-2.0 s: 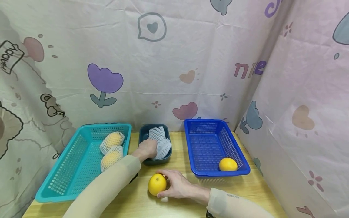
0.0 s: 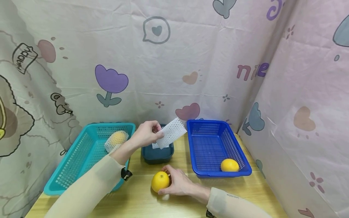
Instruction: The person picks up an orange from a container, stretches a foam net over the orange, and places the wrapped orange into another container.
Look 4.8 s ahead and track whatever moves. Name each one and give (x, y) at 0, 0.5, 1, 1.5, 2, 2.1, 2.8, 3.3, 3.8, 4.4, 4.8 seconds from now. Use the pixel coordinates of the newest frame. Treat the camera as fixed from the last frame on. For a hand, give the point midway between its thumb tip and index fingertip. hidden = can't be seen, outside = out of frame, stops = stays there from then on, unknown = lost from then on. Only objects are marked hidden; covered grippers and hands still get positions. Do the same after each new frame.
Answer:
orange: (160, 182) (140, 177) stops
white foam net: (170, 133) (167, 142) (167, 143) (171, 146) (170, 154) (169, 156) (160, 162) (159, 160) (161, 156) (149, 152) (157, 159)
left hand: (158, 135) (154, 145) (154, 147) (158, 151) (160, 157) (160, 157) (160, 159) (156, 154) (157, 160) (149, 152) (149, 155)
right hand: (156, 185) (156, 185) (160, 167) (161, 151) (160, 155) (160, 157) (160, 160) (161, 160) (162, 155) (158, 160) (151, 159)

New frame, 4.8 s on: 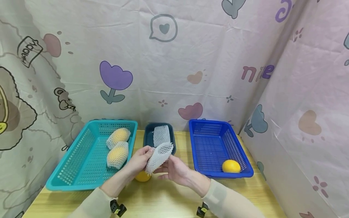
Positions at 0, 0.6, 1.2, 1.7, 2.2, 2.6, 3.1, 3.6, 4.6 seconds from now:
orange: (143, 176) (143, 176) (143, 176) (143, 176) (149, 175) (151, 175) (155, 171) (157, 165) (161, 160)
white foam net: (159, 157) (149, 154) (147, 159) (152, 162) (154, 166) (155, 168) (158, 164) (161, 160) (164, 156)
right hand: (154, 158) (151, 157) (149, 164) (149, 168) (148, 171) (152, 171) (158, 167) (164, 160) (168, 155)

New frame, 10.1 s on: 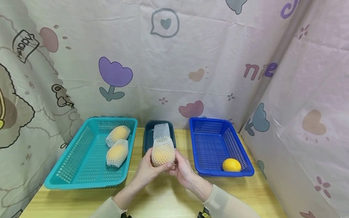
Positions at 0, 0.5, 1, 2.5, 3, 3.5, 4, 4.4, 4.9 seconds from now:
orange: (162, 156) (160, 154) (157, 153) (116, 139) (100, 136) (91, 134) (93, 137) (92, 136) (98, 138)
white foam net: (163, 153) (162, 150) (158, 149) (118, 136) (103, 133) (94, 133) (94, 137) (93, 136) (99, 138)
left hand: (161, 157) (160, 154) (156, 152) (112, 139) (94, 135) (82, 135) (83, 137) (83, 136) (89, 137)
right hand: (166, 153) (164, 154) (163, 159) (136, 177) (125, 181) (120, 182) stops

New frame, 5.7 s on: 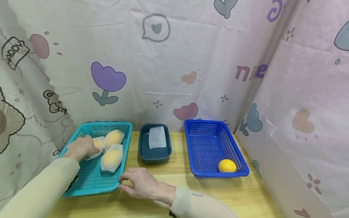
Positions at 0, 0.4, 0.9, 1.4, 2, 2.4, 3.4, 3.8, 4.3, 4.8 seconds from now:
left hand: (86, 147) (87, 144) (104, 143) (129, 147) (146, 153) (158, 157) (177, 165) (187, 170) (194, 175) (195, 175)
right hand: (113, 187) (117, 187) (131, 173) (149, 157) (166, 151) (177, 149) (210, 155) (218, 163) (221, 167) (217, 167)

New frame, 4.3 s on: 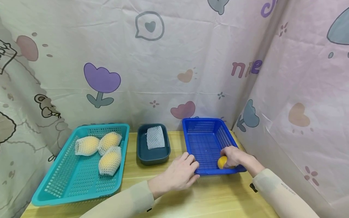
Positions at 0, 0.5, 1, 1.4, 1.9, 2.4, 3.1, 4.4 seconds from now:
orange: (224, 162) (222, 162) (220, 161) (219, 158) (212, 149) (207, 145) (197, 150) (161, 183)
left hand: (194, 174) (195, 174) (195, 173) (195, 174) (192, 175) (187, 169) (176, 161) (155, 147)
right hand: (220, 164) (217, 165) (217, 167) (217, 162) (208, 151) (201, 147) (190, 149) (152, 186)

